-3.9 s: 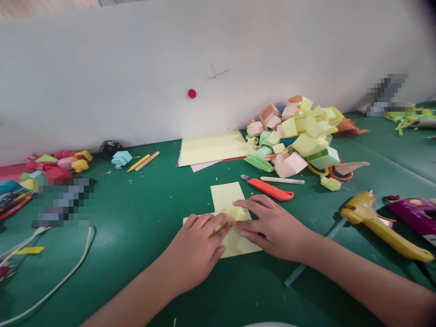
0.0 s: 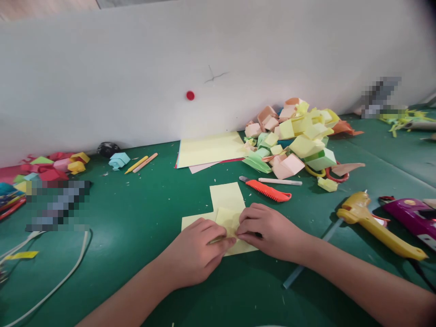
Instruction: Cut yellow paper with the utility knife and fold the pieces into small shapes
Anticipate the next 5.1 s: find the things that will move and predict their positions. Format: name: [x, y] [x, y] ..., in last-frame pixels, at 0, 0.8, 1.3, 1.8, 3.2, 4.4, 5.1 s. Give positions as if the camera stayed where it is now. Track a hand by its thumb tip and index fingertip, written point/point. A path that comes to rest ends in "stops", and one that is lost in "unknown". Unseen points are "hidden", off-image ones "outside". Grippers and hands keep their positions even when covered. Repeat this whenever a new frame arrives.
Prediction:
left hand: [223, 249]/[236, 243] [217, 253]/[237, 248] [217, 252]/[236, 251] [218, 251]/[228, 256] [227, 251]/[235, 246] [230, 258]/[240, 251] [228, 257]/[242, 250]
right hand: [240, 235]/[238, 238] [240, 234]/[239, 238] [248, 241]/[246, 248] [256, 226]/[245, 227] [240, 232]/[235, 227] [238, 229]/[233, 227] [246, 221]/[233, 222]

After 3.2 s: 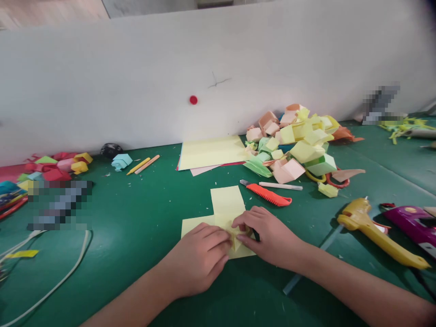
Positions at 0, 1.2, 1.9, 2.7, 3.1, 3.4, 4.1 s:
small folded yellow paper piece: [230, 231] [229, 228] [230, 230] [232, 230] [235, 233] [235, 238] [234, 235]
right hand: [240, 235]/[235, 231] [238, 232]/[233, 231] [247, 225]/[234, 225] [257, 224]/[238, 211] [255, 228]/[243, 237] [252, 242]/[248, 249] [243, 236]/[240, 235]

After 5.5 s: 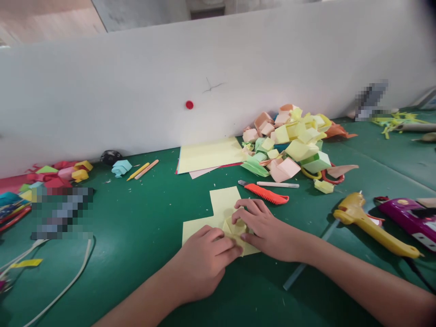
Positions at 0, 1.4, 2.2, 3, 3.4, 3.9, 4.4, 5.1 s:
left hand: [224, 259]/[242, 253] [224, 260]/[235, 259] [220, 250]/[226, 250] [219, 244]/[229, 241] [219, 243]/[231, 235] [220, 242]/[227, 242] [225, 251]/[225, 248] [226, 248]/[225, 250]
right hand: [247, 233]/[236, 226] [249, 221]/[238, 226] [249, 238]/[240, 238] [248, 266]/[234, 248] [244, 274]/[234, 250] [239, 254]/[235, 250] [235, 239]/[234, 241] [235, 237]/[235, 239]

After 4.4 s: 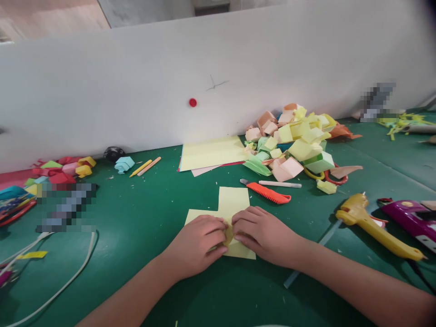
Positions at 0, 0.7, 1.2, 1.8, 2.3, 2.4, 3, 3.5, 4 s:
left hand: [226, 248]/[226, 245] [227, 245]/[226, 247] [229, 244]/[226, 245] [228, 258]/[236, 244] [226, 254]/[237, 243] [224, 257]/[237, 244] [221, 256]/[234, 246] [220, 253]/[236, 242] [220, 262]/[238, 243]
right hand: [236, 236]/[235, 238] [236, 235]/[236, 236] [236, 233]/[235, 232] [236, 232]/[234, 231] [237, 239]/[231, 230] [236, 239]/[230, 230] [238, 239]/[233, 235] [243, 239]/[236, 241] [246, 242]/[234, 243]

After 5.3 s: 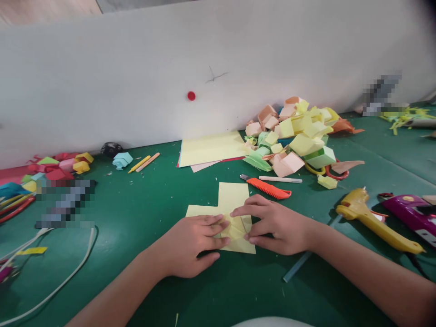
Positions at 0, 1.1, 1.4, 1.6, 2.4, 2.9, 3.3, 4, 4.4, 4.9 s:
left hand: [218, 255]/[233, 244] [225, 242]/[232, 237] [223, 236]/[233, 229] [224, 236]/[232, 230] [222, 220]/[225, 222] [226, 226]/[227, 226] [227, 229]/[226, 228] [223, 231]/[228, 222] [224, 227]/[229, 220] [224, 225]/[226, 224]
right hand: [252, 240]/[252, 246] [245, 241]/[239, 240] [240, 239]/[231, 229] [239, 230]/[232, 227] [241, 218]/[236, 220] [240, 218]/[234, 216] [242, 224]/[236, 219] stops

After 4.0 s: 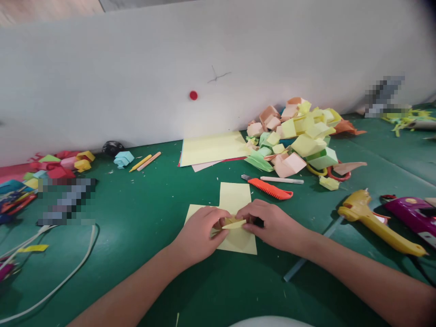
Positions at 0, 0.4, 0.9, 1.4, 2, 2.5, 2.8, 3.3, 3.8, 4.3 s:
left hand: [224, 231]/[230, 222] [226, 226]/[231, 220] [226, 225]/[227, 224] [225, 225]/[227, 227] [227, 232]/[229, 230] [229, 229]/[231, 228] [229, 230]/[229, 232] [227, 234]/[230, 234] [228, 238]/[232, 234] [229, 238]/[234, 233]
right hand: [247, 224]/[238, 220] [246, 223]/[237, 222] [246, 222]/[239, 221] [245, 223]/[239, 227] [252, 229]/[245, 233] [252, 228]/[247, 233] [253, 229]/[249, 235] [250, 239]/[247, 238] [253, 235]/[254, 243] [249, 241]/[247, 239]

